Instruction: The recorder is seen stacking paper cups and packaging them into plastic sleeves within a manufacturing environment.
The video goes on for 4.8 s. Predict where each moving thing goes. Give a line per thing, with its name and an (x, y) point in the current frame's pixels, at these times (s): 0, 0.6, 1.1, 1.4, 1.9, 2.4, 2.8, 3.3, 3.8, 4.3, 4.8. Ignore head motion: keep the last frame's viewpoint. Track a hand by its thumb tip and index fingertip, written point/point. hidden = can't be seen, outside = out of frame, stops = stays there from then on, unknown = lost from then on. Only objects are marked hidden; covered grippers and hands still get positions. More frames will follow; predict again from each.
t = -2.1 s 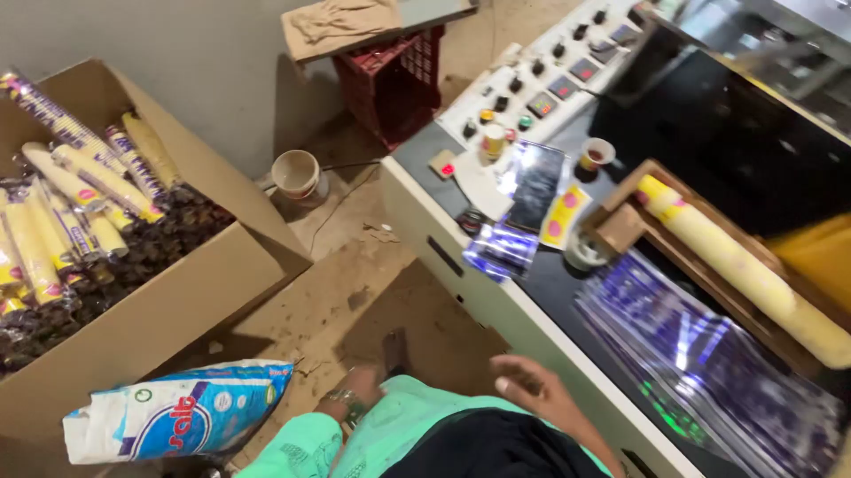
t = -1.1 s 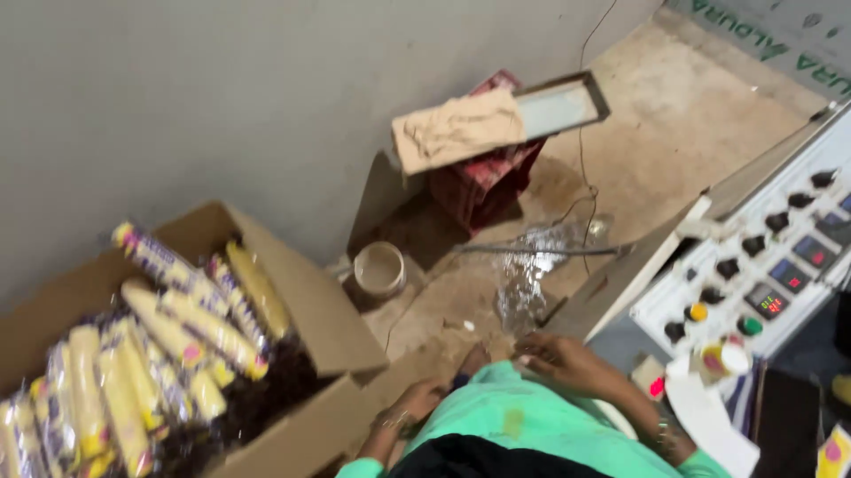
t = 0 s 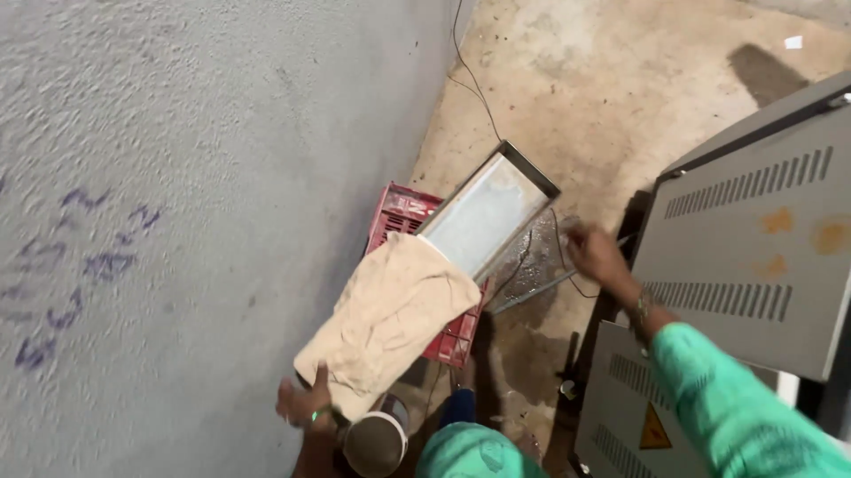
long metal tray: (439, 266) (445, 246) (459, 238) (460, 227) stops
beige cloth: (386, 323) (393, 299) (412, 267) (397, 271) (387, 292) (385, 296) (386, 296) (386, 299) (398, 288) (379, 309) (379, 309)
stack of yellow-printed paper cup blanks: hidden hidden hidden hidden (445, 233) (445, 228) (446, 228) (452, 225) (500, 199) (565, 350) outside
left hand: (326, 365)/(286, 383) (333, 345)/(330, 339) (368, 290)/(348, 283) (460, 225)/(463, 226) (391, 312)/(387, 299) (396, 308)/(392, 297) (396, 309)/(393, 297) (398, 308)/(395, 299) (453, 268)/(443, 237) (570, 352)/(574, 329) outside
right hand: (565, 242)/(562, 235) (549, 172)/(559, 166) (553, 163)/(556, 149) (483, 220)/(478, 220) (446, 259)/(458, 207) (440, 253)/(457, 204) (441, 257)/(458, 203) (449, 256)/(466, 199) (490, 230)/(533, 179) (588, 366)/(585, 312) outside

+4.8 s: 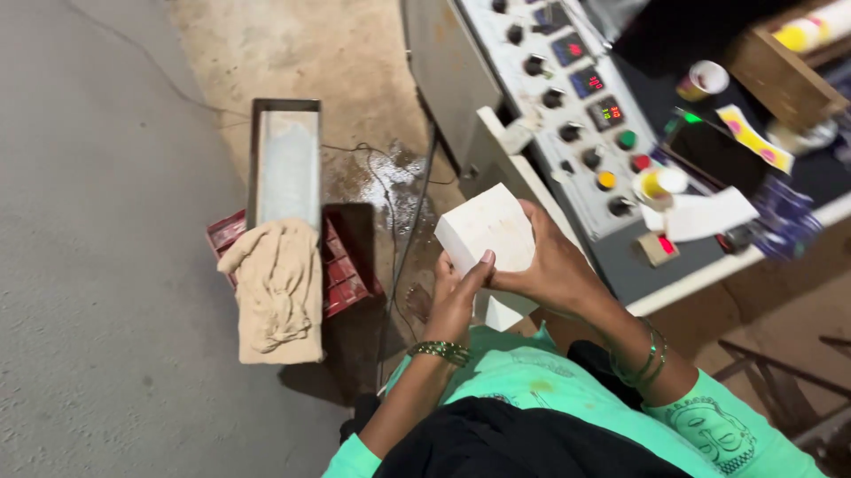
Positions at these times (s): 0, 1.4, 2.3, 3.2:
stack of yellow-printed paper cup blanks: (487, 236) outside outside outside
left hand: (485, 258)/(468, 241) (833, 299)/(843, 272) outside outside
right hand: (485, 280)/(522, 202) outside outside outside

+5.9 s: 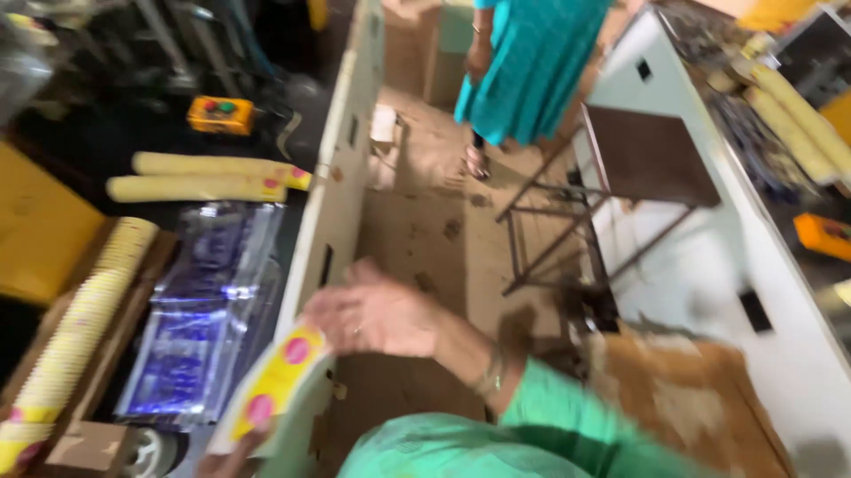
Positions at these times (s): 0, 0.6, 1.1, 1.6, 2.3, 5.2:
stack of yellow-printed paper cup blanks: (277, 378) (309, 352) (338, 330) (367, 251) (370, 232) (487, 163)
right hand: (359, 290)/(324, 323) (383, 318)/(370, 322) (367, 302)/(353, 306) (376, 237)/(367, 242) (380, 216)/(362, 233) (508, 144)/(479, 144)

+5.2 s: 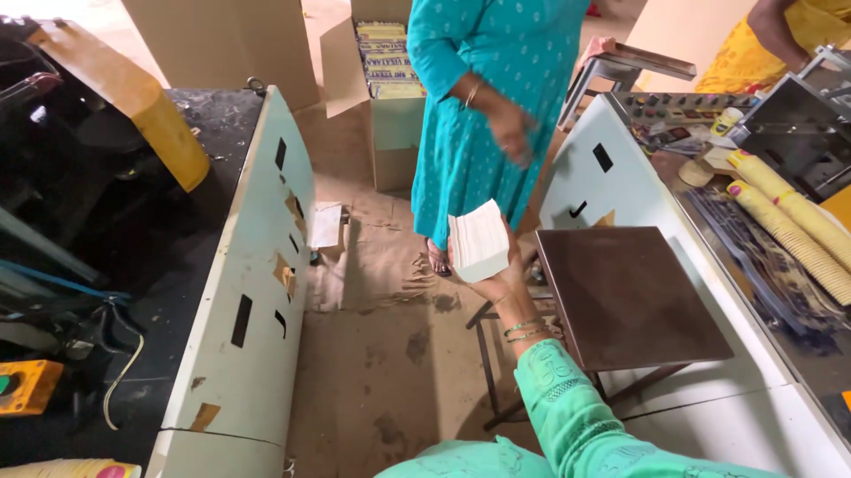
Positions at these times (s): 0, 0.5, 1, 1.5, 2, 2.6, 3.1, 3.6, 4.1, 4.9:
stack of yellow-printed paper cup blanks: (479, 242) (494, 252) (460, 266) (334, 420) outside outside hidden hidden outside hidden
right hand: (503, 215)/(466, 218) (514, 219)/(467, 229) (475, 235)/(436, 249) (325, 400)/(318, 412) outside unknown

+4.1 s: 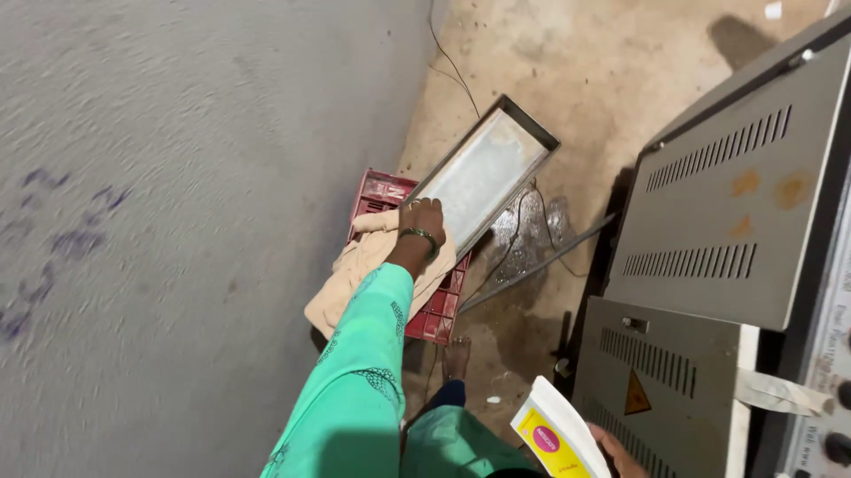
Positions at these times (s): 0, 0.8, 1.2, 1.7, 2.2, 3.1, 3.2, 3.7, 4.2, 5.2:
beige cloth: (372, 272) (376, 305) stops
stack of yellow-printed paper cup blanks: (561, 432) (541, 421) (543, 426) (542, 424) (538, 424) (543, 428) (543, 428) (500, 276) (459, 184) (449, 199)
row of white paper cup blanks: hidden (433, 251) (425, 261) (424, 265) (428, 263) (430, 267) (430, 269) (427, 259) (422, 247) (419, 253)
left hand: (438, 228)/(434, 209) (423, 236)/(446, 213) (413, 245)/(434, 233) (412, 254)/(425, 242) (418, 251)/(426, 239) (423, 254)/(428, 248) (426, 254)/(432, 250) (427, 268)/(432, 242) (434, 255)/(434, 229) (439, 193)/(433, 204)
right hand: outside/(582, 445) (539, 449)/(571, 409) (541, 453)/(576, 420) (539, 451)/(569, 416) (534, 452)/(568, 418) (537, 454)/(569, 421) (536, 453)/(569, 420) (497, 307)/(522, 269) (460, 216)/(485, 183) (444, 203)/(441, 208)

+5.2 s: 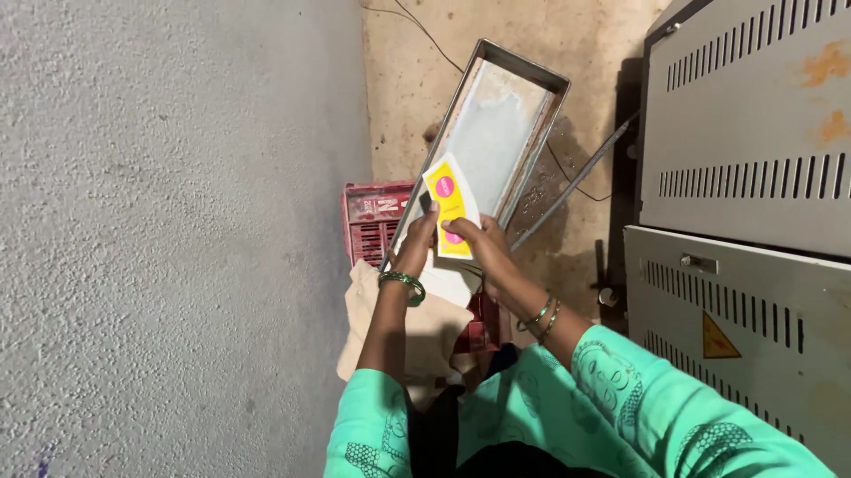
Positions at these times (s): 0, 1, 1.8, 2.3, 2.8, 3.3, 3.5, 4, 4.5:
long metal tray: (459, 206) (459, 206) (459, 206) (459, 206) (459, 206) (452, 210) (449, 211) (450, 208) (440, 202)
beige cloth: (406, 332) (406, 332) (406, 332) (406, 332) (406, 332) (406, 332) (406, 332) (406, 332) (392, 317)
stack of yellow-printed paper cup blanks: (451, 210) (450, 224) (456, 240) (478, 184) (432, 222) (426, 230) (422, 230) (423, 230) (418, 222)
left hand: (437, 209)/(432, 213) (448, 214)/(443, 231) (454, 228)/(452, 244) (444, 219)/(428, 215) (397, 284)/(402, 266) (348, 378)/(335, 386) (359, 379)/(357, 371) (403, 347)/(375, 362) (395, 343)/(368, 342)
right hand: (449, 225)/(445, 224) (472, 220)/(457, 226) (469, 268)/(450, 236) (488, 231)/(489, 162) (439, 256)/(449, 193) (423, 272)/(439, 195) (414, 272)/(437, 192) (416, 255)/(437, 198) (426, 212)/(441, 200)

